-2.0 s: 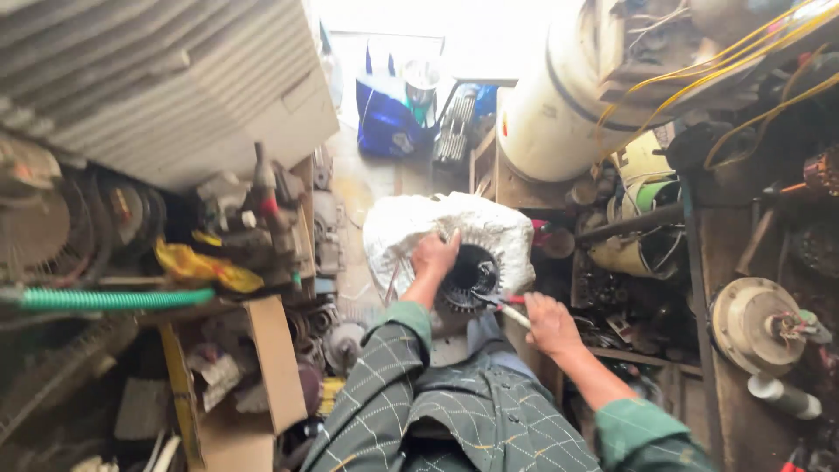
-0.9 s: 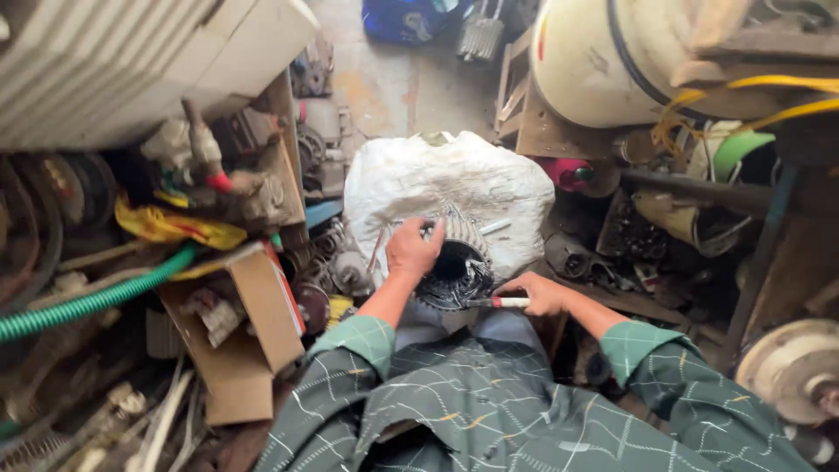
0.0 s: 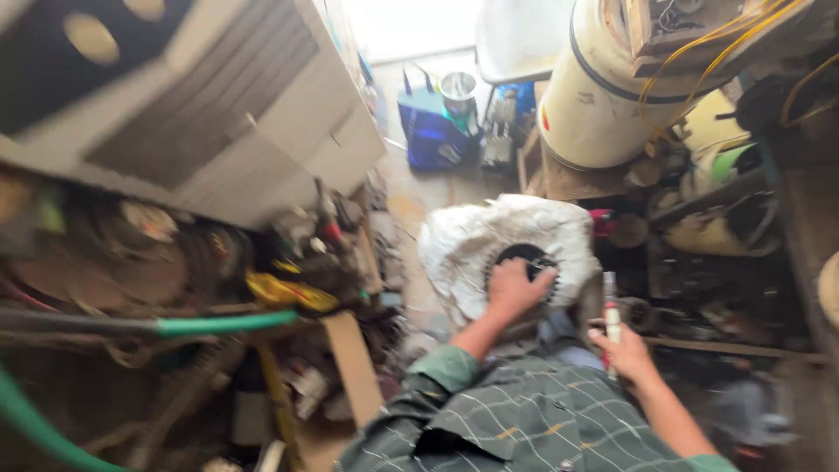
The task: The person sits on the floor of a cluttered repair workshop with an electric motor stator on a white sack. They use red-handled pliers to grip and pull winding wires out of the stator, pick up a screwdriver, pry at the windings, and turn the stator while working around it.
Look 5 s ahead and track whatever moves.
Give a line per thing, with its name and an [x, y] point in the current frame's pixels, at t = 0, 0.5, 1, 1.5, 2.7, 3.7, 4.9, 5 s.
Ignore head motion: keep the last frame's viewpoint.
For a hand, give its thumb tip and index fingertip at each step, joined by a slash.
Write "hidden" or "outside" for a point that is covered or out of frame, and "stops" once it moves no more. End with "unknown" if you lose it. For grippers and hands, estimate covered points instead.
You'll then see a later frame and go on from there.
red and white handled pliers: [611, 321] [594, 300] [567, 272] [596, 279] [610, 283] [585, 321] [571, 313] [572, 315]
finned electric motor stator: [523, 273] [518, 275] [512, 286] [524, 289] [533, 284] [536, 286] [529, 281] [529, 281]
bundle of dark winding wires: hidden hidden hidden hidden [560, 299] [555, 304] [530, 294] [530, 295]
left hand: [552, 269]/[527, 268] [552, 262]/[537, 284] [527, 261]/[517, 294] [515, 261]/[505, 269] [507, 247]/[493, 248] [509, 240]/[497, 244] [524, 297]/[540, 309] [515, 282]/[540, 295]
right hand: [587, 331]/[588, 321] [572, 307]/[573, 299] [551, 287]/[563, 283] [589, 317]/[592, 306] [651, 280]/[607, 299] [586, 328]/[572, 301] [601, 337]/[568, 313] [610, 339]/[583, 320]

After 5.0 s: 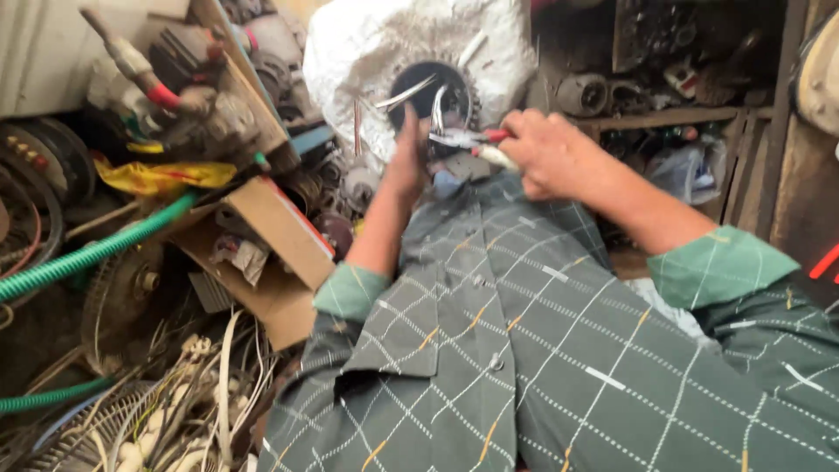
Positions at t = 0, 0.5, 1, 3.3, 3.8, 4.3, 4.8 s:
red and white handled pliers: [482, 144] [516, 153] [538, 130] hidden [446, 5] [469, 9] [494, 14]
bundle of dark winding wires: [435, 125] [427, 107] [394, 88] [413, 70] [415, 54] [434, 69] [411, 74]
left hand: [417, 109]/[453, 116] [437, 108]/[444, 126] [380, 88]/[402, 93] [413, 75]/[431, 95] [421, 76]/[444, 64] [434, 78]/[450, 90] [414, 78]/[424, 90]
right hand: [525, 165]/[496, 148] [560, 177]/[542, 159] [540, 175]/[542, 139] [443, 5]/[441, 18] outside [451, 13]/outside [470, 33]/[487, 21]

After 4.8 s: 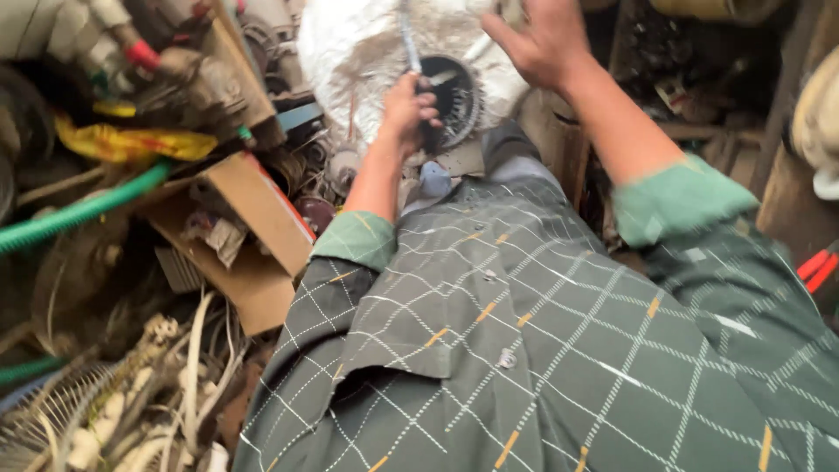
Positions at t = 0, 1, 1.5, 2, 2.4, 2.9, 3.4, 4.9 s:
red and white handled pliers: [511, 13] [454, 83] [469, 63] [469, 60] [509, 43] [663, 254] [774, 256] [750, 293]
bundle of dark winding wires: [414, 63] [431, 96] [434, 77] [433, 76] [455, 67] [399, 68] [488, 112] [468, 83]
left hand: [417, 67]/[426, 81] [425, 79]/[438, 90] [434, 74]/[449, 90] [436, 71]/[450, 87] [443, 80]/[454, 93] [405, 102]/[425, 115] [459, 149]/[463, 128] [466, 103]/[471, 103]
right hand: [485, 29]/[503, 19] [504, 93]/[467, 69] [522, 76]/[507, 56] [513, 78]/[497, 51] [529, 75]/[525, 22] [631, 239]/[648, 233] [731, 243]/[783, 247] [530, 124]/[543, 119]

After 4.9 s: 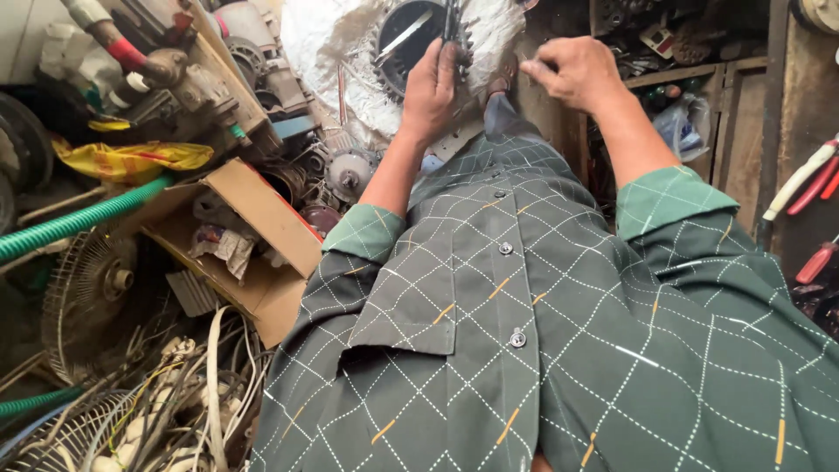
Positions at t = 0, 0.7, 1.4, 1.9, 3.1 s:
bundle of dark winding wires: [454, 29] [496, 27] [463, 27] [489, 79] [510, 26]
left hand: [455, 48]/[461, 51] [469, 63]/[456, 65] [457, 31]/[457, 65] [483, 97]/[466, 93] [493, 43]/[496, 24]
right hand: [525, 66]/[537, 59] [509, 18]/[516, 10] [492, 23]/outside [505, 73]/[505, 79] [523, 36]/outside

